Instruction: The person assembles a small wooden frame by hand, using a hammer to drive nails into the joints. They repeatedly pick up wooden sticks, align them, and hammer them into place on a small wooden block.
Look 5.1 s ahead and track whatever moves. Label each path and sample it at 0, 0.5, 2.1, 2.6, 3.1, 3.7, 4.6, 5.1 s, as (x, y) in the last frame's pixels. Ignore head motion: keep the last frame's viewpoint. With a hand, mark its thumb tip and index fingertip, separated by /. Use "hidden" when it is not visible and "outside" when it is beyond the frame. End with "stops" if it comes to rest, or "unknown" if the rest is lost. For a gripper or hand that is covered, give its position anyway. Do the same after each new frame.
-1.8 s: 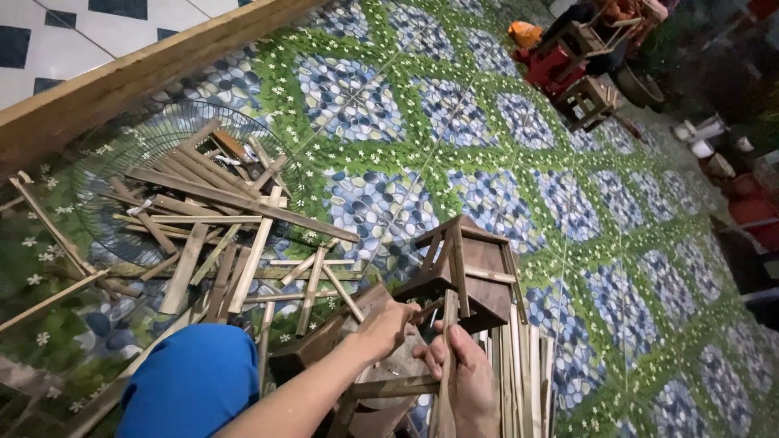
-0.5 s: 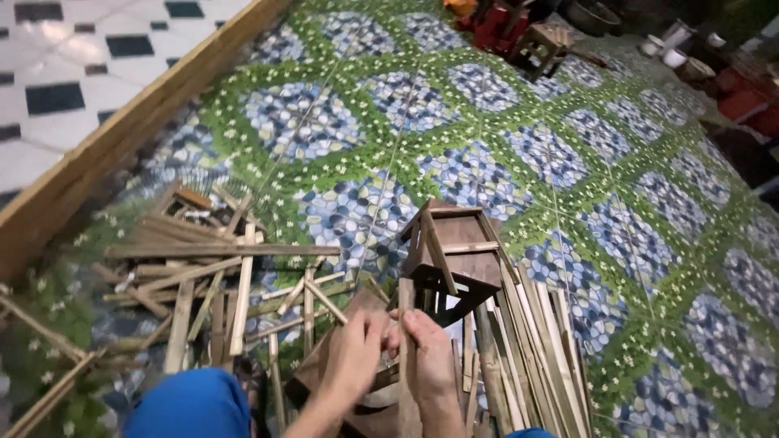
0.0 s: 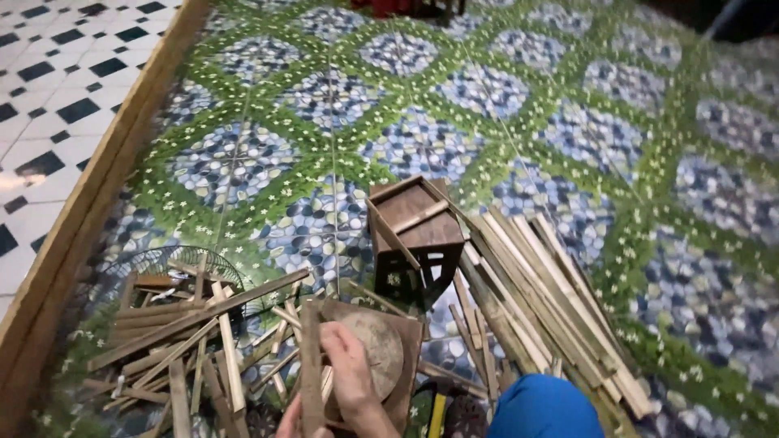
partly built wooden frame: (315, 377) (302, 374) hidden hidden (334, 359) (357, 353) (326, 358) (329, 362)
claw hammer with yellow and black handle: (437, 414) (437, 414) (433, 414) (457, 379) (479, 346) (428, 301) (429, 301) (449, 360)
left hand: (324, 427)/(306, 391) (290, 423)/(278, 391) unknown
right hand: (331, 331)/(315, 337) (289, 422)/(280, 412) (438, 392)/(436, 399) unknown

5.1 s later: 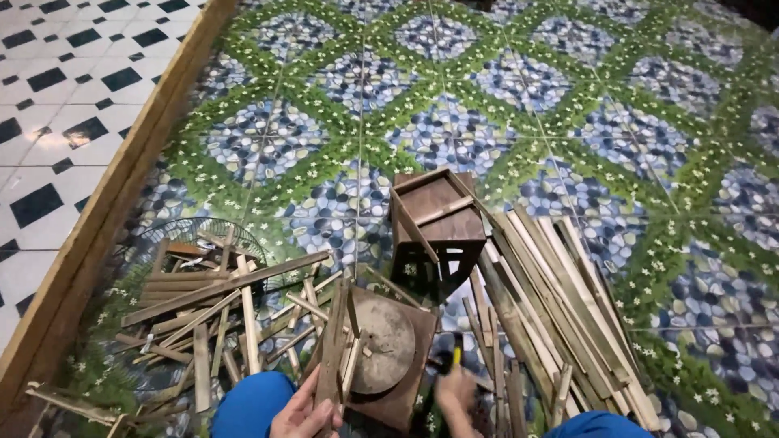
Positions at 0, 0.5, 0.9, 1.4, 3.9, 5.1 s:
partly built wooden frame: (338, 355) (340, 351) (353, 358) (339, 356) (359, 395) (342, 393)
claw hammer with yellow and black handle: (456, 360) (451, 340) stops
left hand: (323, 401)/(319, 372) (327, 401)/(323, 370) (330, 398)/(339, 381) (334, 386)/(324, 362) (320, 392)/(301, 384) (326, 393)/(324, 364)
right hand: (449, 378)/(451, 369) (350, 330)/(352, 336) (360, 339)/(358, 322) (365, 329)/(363, 332) (360, 282)/(362, 272) (375, 332)/(379, 337)

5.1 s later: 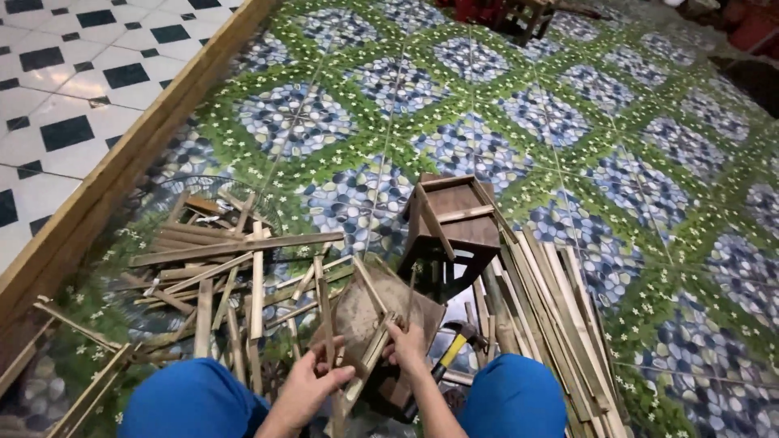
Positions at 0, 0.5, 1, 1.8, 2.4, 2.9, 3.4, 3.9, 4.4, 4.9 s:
partly built wooden frame: (353, 371) (388, 376) (387, 385) (396, 384) (395, 387) (395, 387) (393, 383) (394, 385) (391, 381) (385, 376)
short flat wooden stick: (410, 299) (397, 299) (394, 304) (422, 301) (420, 306) (416, 305) (413, 304) (418, 302) (407, 301) (404, 299)
left hand: (350, 363)/(346, 338) (359, 316)/(360, 304) (376, 325)/(388, 306) (385, 314)/(391, 318) (382, 317)/(390, 313) (382, 318)/(388, 313) (389, 313)/(389, 312) (384, 316)/(389, 315) (389, 308)/(389, 312) (379, 294)/(384, 284)
right hand: (387, 321)/(390, 327) (388, 315)/(391, 312) (388, 319)/(394, 320) (407, 296)/(409, 295) (407, 302)/(405, 301) (405, 303)/(401, 301) (403, 303)/(398, 300) (407, 291)/(402, 299) (397, 295)/(394, 302) (394, 297)/(393, 311)

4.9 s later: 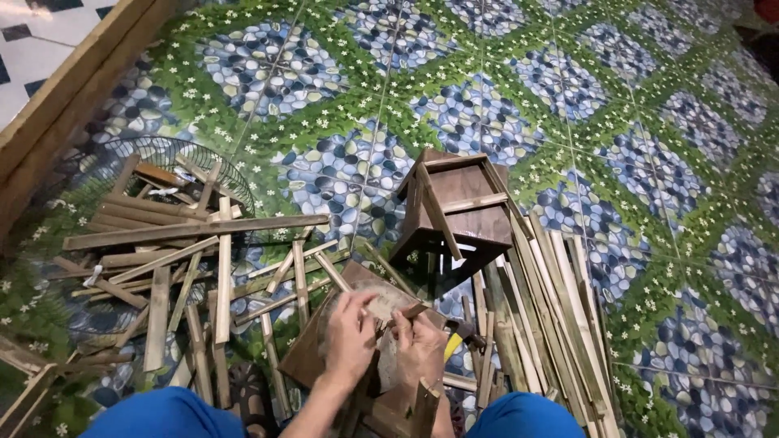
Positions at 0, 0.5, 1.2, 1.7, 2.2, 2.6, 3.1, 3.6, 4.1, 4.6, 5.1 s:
partly built wooden frame: (383, 414) (381, 409) (387, 347) (388, 334) (409, 386) (387, 383) (383, 381) stops
claw hammer with yellow and black handle: (452, 347) (452, 347) (445, 351) (455, 347) (454, 339) (452, 335) (448, 329) stops
short flat wooden stick: (408, 314) (406, 306) hidden hidden (380, 277) (360, 287) (344, 279) (349, 279) (359, 285) stops
left hand: (378, 310)/(384, 296) (422, 319)/(410, 332) (409, 325)/(411, 322) (412, 323)/(411, 321) (397, 308)/(402, 309) (363, 272)/(369, 276) (350, 265)/(358, 272) (351, 266)/(360, 262) (359, 269)/(370, 267) (366, 273)/(375, 275) (370, 276)/(381, 276)
right hand: (397, 313)/(394, 327) (398, 327)/(392, 324) (420, 392)/(431, 400) (434, 370)/(441, 380) (434, 354)/(457, 346) (363, 322)/(368, 303) (370, 309)/(361, 305) (366, 312)/(364, 307) (362, 305)/(366, 308) stops

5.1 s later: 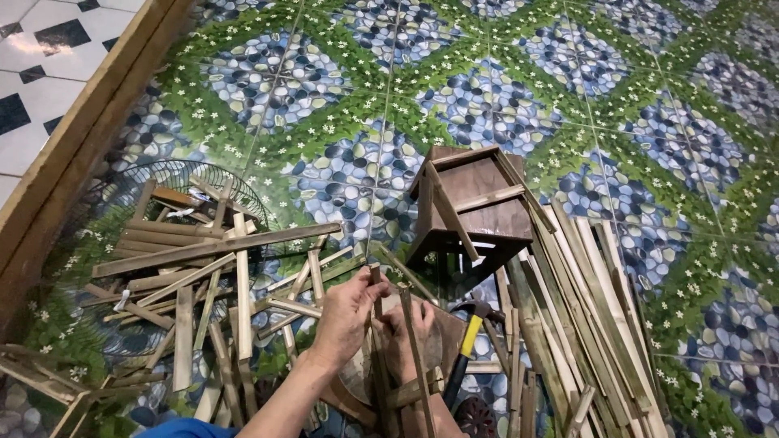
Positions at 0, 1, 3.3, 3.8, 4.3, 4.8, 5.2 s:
partly built wooden frame: (405, 392) (403, 392) (398, 360) (399, 363) (404, 379) stops
claw hammer with yellow and black handle: (470, 336) (470, 336) hidden (470, 311) (465, 315) (503, 323) (493, 327)
short flat wooden stick: (376, 296) (375, 293) (383, 291) (386, 293) (382, 289) (302, 260) (336, 271)
left hand: (381, 290)/(392, 289) (382, 303)/(388, 316) (387, 313)/(391, 301) (381, 309)/(395, 305) (379, 306)/(385, 303) (332, 280)/(343, 276) (354, 282)/(362, 282)

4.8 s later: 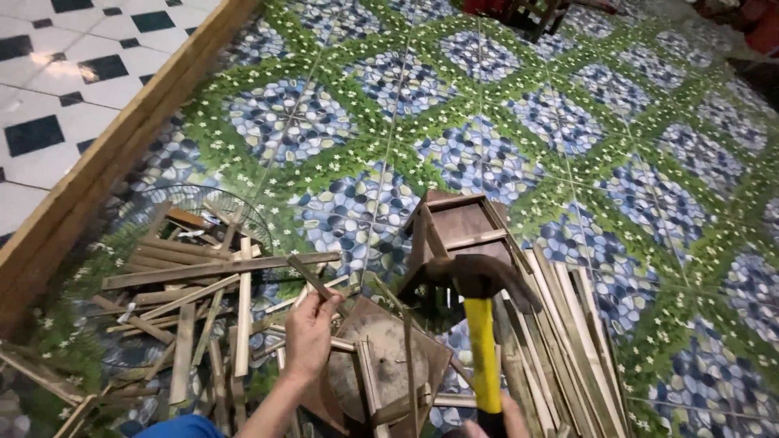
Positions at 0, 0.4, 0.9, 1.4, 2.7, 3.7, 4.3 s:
partly built wooden frame: (392, 404) (394, 403) (358, 403) (379, 415) (372, 414) outside outside
claw hammer with yellow and black handle: (483, 350) (475, 353) (418, 373) (410, 378) (452, 381) stops
short flat wooden stick: (314, 282) (339, 295) (346, 311) (356, 344) (326, 318) (430, 299) (387, 332)
left hand: (339, 301)/(348, 299) (355, 306)/(361, 307) (362, 338)/(364, 328) (367, 344)/(367, 342) (361, 340)/(363, 336) (397, 352)/(400, 353) (365, 359)/(369, 345)
right hand: (466, 423)/(484, 389) (461, 403)/(463, 396) (414, 418)/(416, 405) (396, 418)/(405, 401) (367, 352)/(363, 355) (403, 372)/(416, 356) (390, 366)/(399, 352)

